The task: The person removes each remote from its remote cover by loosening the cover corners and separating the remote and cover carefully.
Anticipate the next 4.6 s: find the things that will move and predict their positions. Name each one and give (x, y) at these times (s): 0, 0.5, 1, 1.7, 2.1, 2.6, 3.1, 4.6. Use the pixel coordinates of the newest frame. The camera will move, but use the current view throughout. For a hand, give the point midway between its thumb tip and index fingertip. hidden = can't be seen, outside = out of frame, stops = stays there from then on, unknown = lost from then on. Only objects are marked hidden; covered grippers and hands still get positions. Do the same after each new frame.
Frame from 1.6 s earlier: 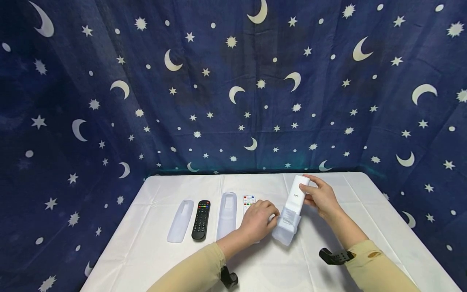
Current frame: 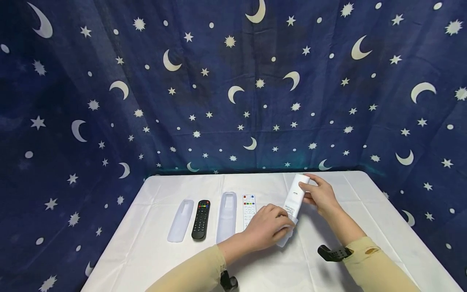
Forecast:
long white remote control: (296, 197) (298, 196) (302, 191) (303, 190) (301, 189) (297, 190) (295, 194) (295, 196)
translucent silicone remote cover: (286, 235) (285, 228) (287, 225) (286, 220) (285, 221) (282, 225) (284, 230) (279, 233)
left hand: (292, 228) (277, 220) (278, 221) (284, 223) (285, 220) (284, 219) (287, 222) (286, 228)
right hand: (305, 179) (308, 178) (315, 174) (318, 173) (313, 175) (309, 175) (305, 178) (304, 178)

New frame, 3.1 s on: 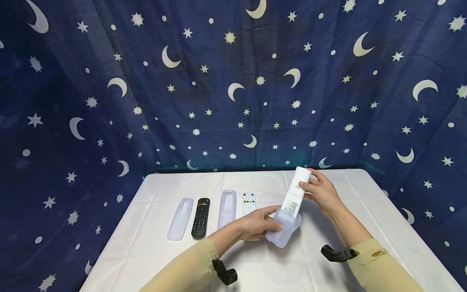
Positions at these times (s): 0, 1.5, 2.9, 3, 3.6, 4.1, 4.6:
long white remote control: (296, 192) (295, 194) (295, 192) (295, 192) (295, 196) (310, 184) (315, 187)
translucent silicone remote cover: (284, 229) (279, 231) (276, 240) (276, 241) (280, 242) (278, 235) (278, 224)
left hand: (287, 220) (286, 226) (285, 225) (285, 225) (287, 221) (282, 218) (277, 208)
right hand: (305, 176) (305, 176) (305, 173) (305, 172) (305, 175) (323, 172) (322, 180)

